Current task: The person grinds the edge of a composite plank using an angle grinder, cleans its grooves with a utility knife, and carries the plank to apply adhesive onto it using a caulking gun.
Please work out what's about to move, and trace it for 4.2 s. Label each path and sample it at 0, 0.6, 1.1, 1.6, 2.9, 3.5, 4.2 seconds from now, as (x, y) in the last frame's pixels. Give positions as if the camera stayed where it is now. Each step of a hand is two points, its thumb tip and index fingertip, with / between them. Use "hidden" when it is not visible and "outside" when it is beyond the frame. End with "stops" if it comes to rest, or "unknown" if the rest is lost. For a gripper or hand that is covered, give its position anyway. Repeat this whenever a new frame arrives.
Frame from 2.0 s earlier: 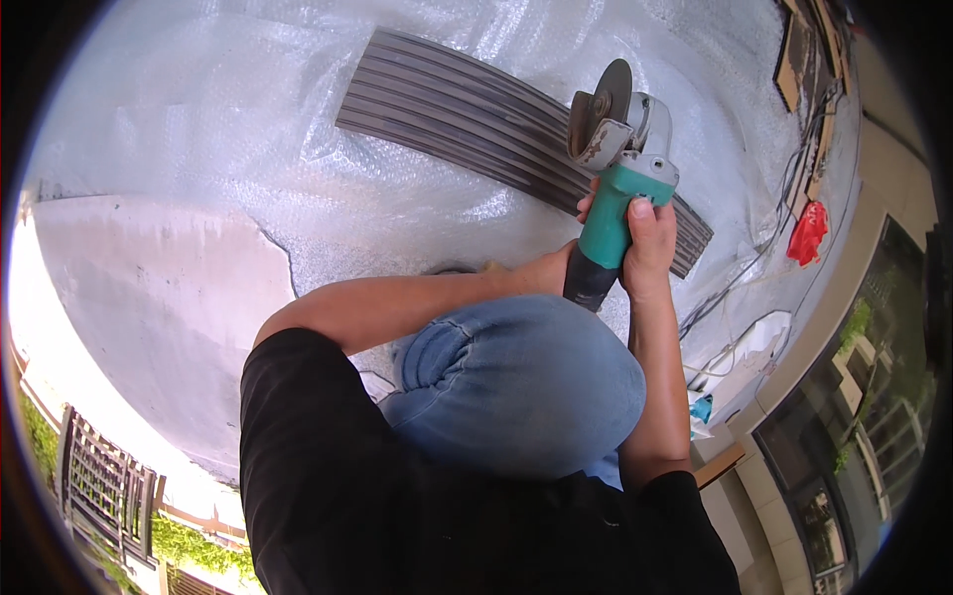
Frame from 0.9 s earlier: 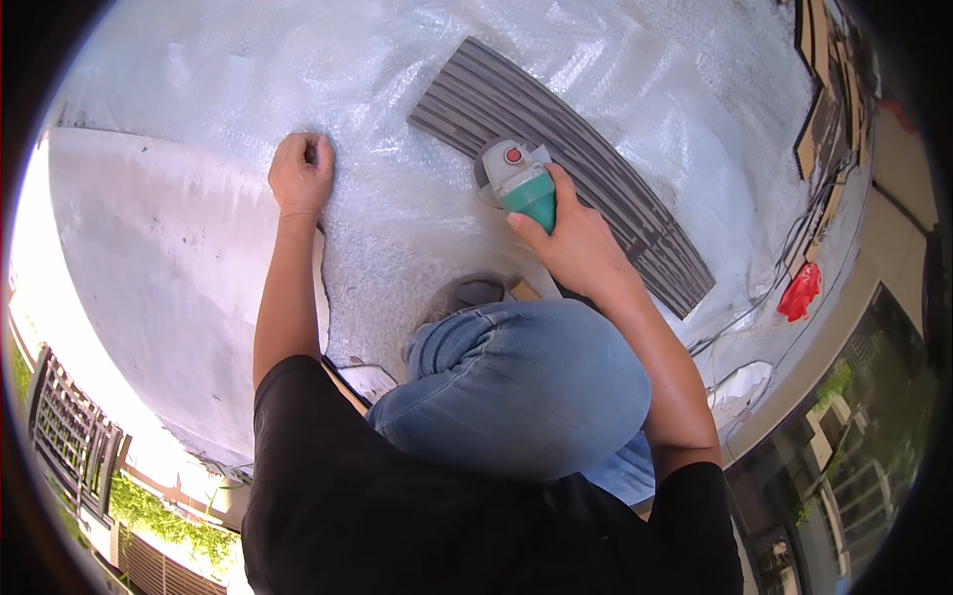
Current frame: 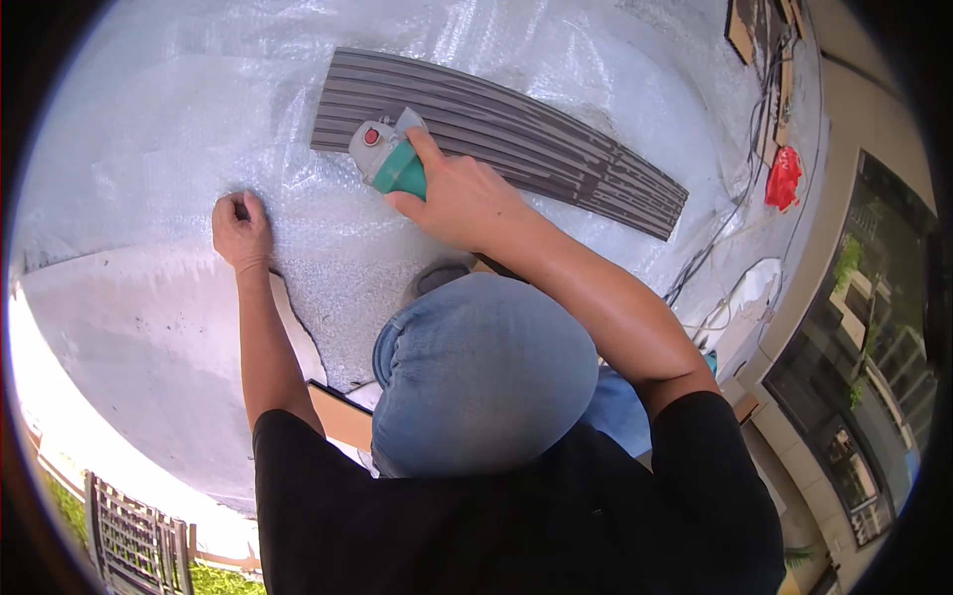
teal and grey angle grinder: (401, 170) (623, 233) (555, 228) (568, 243) (623, 241) (545, 210) (645, 231)
left hand: (251, 192)/(247, 201) (242, 195)/(238, 202) (236, 192)/(228, 201) stops
right hand: (406, 200)/(432, 135) (609, 251)/(637, 216) (544, 247)/(570, 202) (560, 265)/(586, 220) (614, 256)/(636, 227) (541, 238)/(562, 185) (636, 246)/(664, 219)

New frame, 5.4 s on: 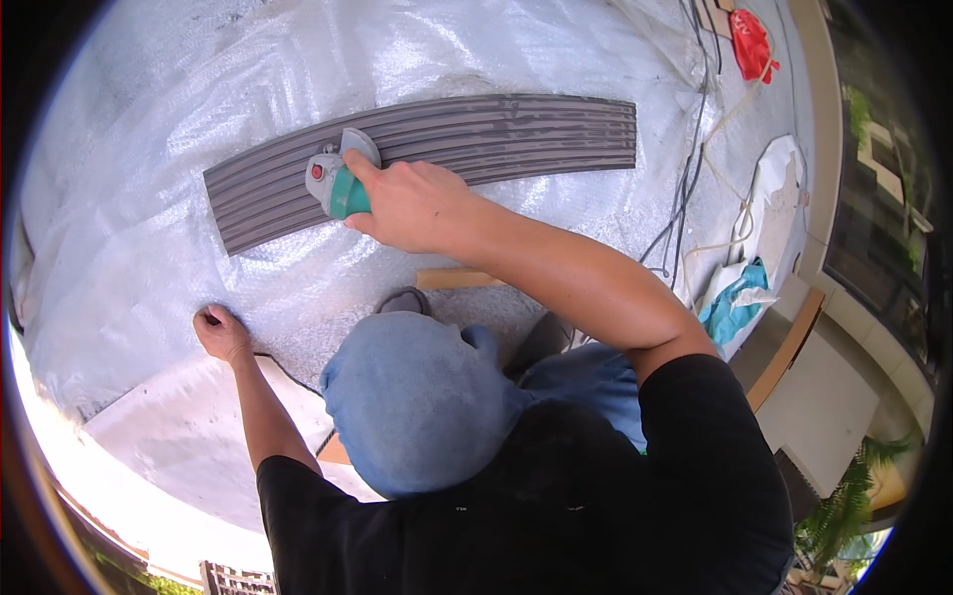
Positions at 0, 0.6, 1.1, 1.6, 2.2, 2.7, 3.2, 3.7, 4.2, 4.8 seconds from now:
teal and grey angle grinder: (350, 192) (589, 147) (372, 159) (565, 122) (344, 163) (254, 173) (240, 184) (255, 208) (284, 208) (330, 227)
right hand: (366, 224)/(374, 161) (578, 163)/(605, 120) (368, 188)/(385, 126) (550, 142)/(574, 95) (336, 195)/(346, 121) (254, 205)/(258, 129) (239, 220)/(239, 145) (255, 239)/(253, 162) (277, 241)/(277, 162) (323, 259)/(321, 179)

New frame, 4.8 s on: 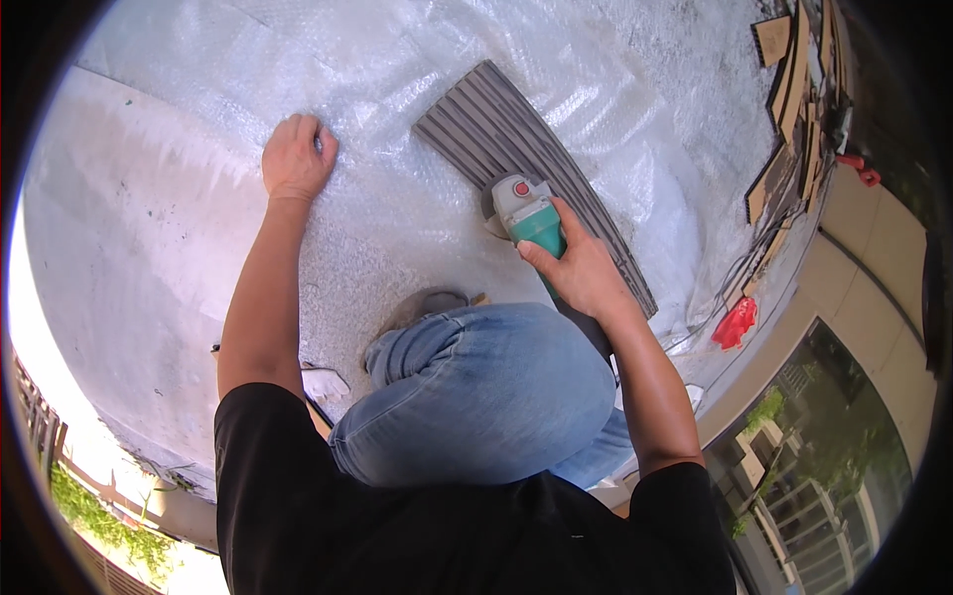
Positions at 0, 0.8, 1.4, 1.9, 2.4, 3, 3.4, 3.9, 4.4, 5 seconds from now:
teal and grey angle grinder: (538, 229) (579, 273) (576, 235) (556, 168) (539, 125) (590, 188) (535, 140) (604, 240) (527, 109) (565, 157)
right hand: (520, 244)/(557, 193) (561, 282)/(594, 244) (560, 245)/(596, 206) (538, 184)/(574, 146) (528, 147)/(566, 109) (576, 203)/(610, 168) (521, 153)/(561, 113) (590, 250)/(622, 221) (509, 125)/(549, 94) (544, 162)/(579, 133)

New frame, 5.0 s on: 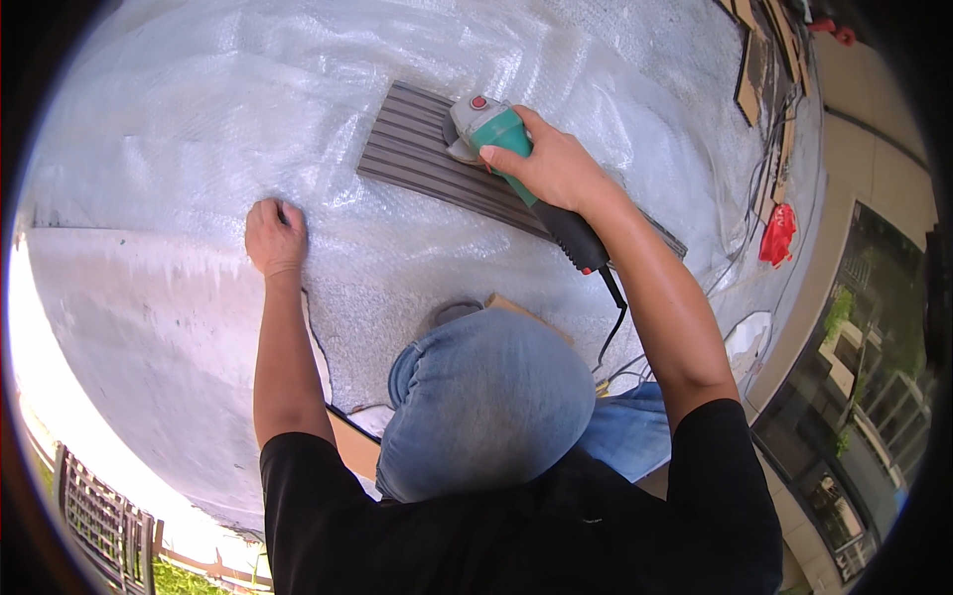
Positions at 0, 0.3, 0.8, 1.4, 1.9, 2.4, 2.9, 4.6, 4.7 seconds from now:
teal and grey angle grinder: (503, 137) (446, 97) (557, 174) (642, 229) (558, 199) (617, 235) (590, 233) (637, 274) (625, 269)
left hand: (286, 203)/(280, 208) (288, 202)/(282, 207) (281, 202)/(273, 207) (276, 203)/(266, 207) (270, 204)/(260, 207) stops
right hand: (478, 153)/(513, 106) (423, 123)/(464, 80) (543, 186)/(573, 155) (627, 232)/(655, 213) (551, 216)/(575, 181) (602, 245)/(629, 218) (580, 247)/(602, 216) (623, 283)/(649, 260) (615, 281)/(640, 255)

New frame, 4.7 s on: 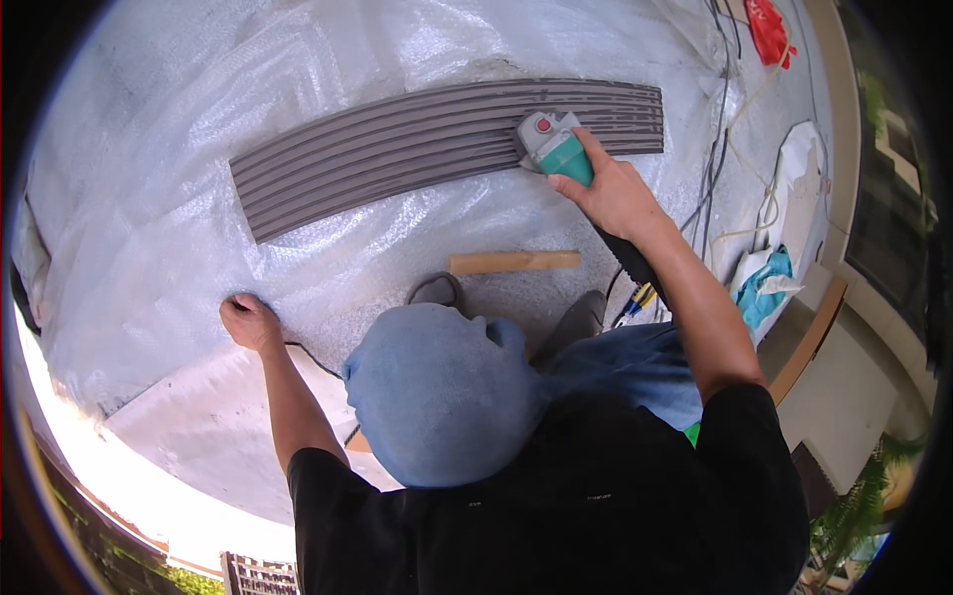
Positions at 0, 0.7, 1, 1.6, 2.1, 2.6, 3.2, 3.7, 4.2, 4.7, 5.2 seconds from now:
teal and grey angle grinder: (566, 159) (575, 160) (599, 157) (586, 176) (512, 207) (594, 186) (529, 210) (682, 174) (622, 182) (677, 183) (619, 168)
right hand: (556, 181)/(580, 131) (562, 181)/(587, 135) (588, 175)/(616, 132) (576, 199)/(597, 151) (510, 233)/(520, 170) (584, 205)/(604, 160) (527, 234)/(539, 177) (671, 183)/(693, 158) (614, 198)/(632, 159) (667, 196)/(688, 161) (611, 186)/(626, 143)

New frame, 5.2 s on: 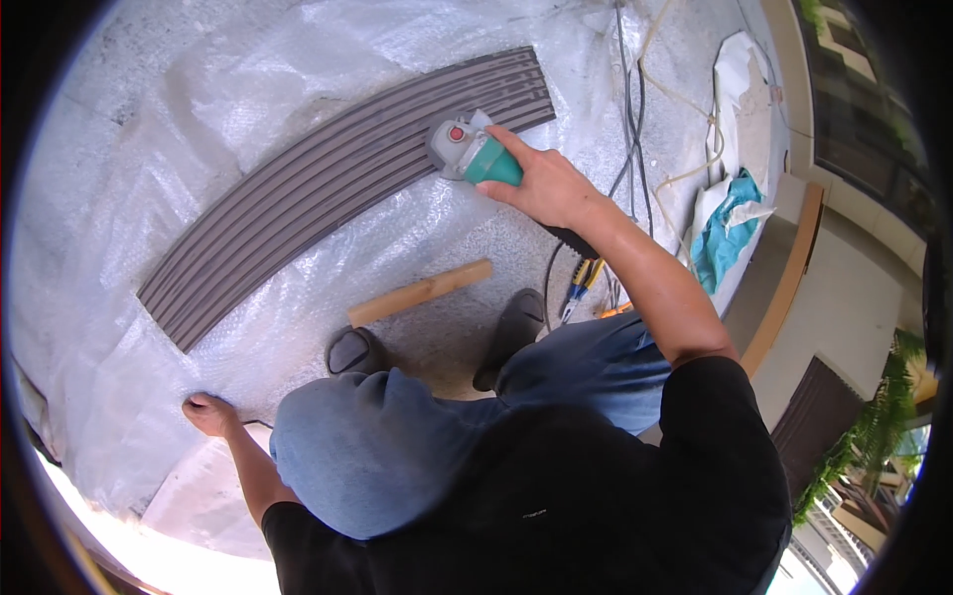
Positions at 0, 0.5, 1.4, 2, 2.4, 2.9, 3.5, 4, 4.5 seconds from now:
teal and grey angle grinder: (491, 164) (503, 161) (507, 144) (545, 116) (525, 126) (559, 119) (402, 178) (583, 95) (370, 168)
right hand: (484, 190)/(496, 130) (497, 187)/(508, 124) (501, 168)/(513, 109) (532, 135)/(551, 87) (519, 152)/(533, 94) (549, 139)/(564, 93) (412, 206)/(410, 137) (571, 113)/(584, 70) (378, 201)/(371, 130)

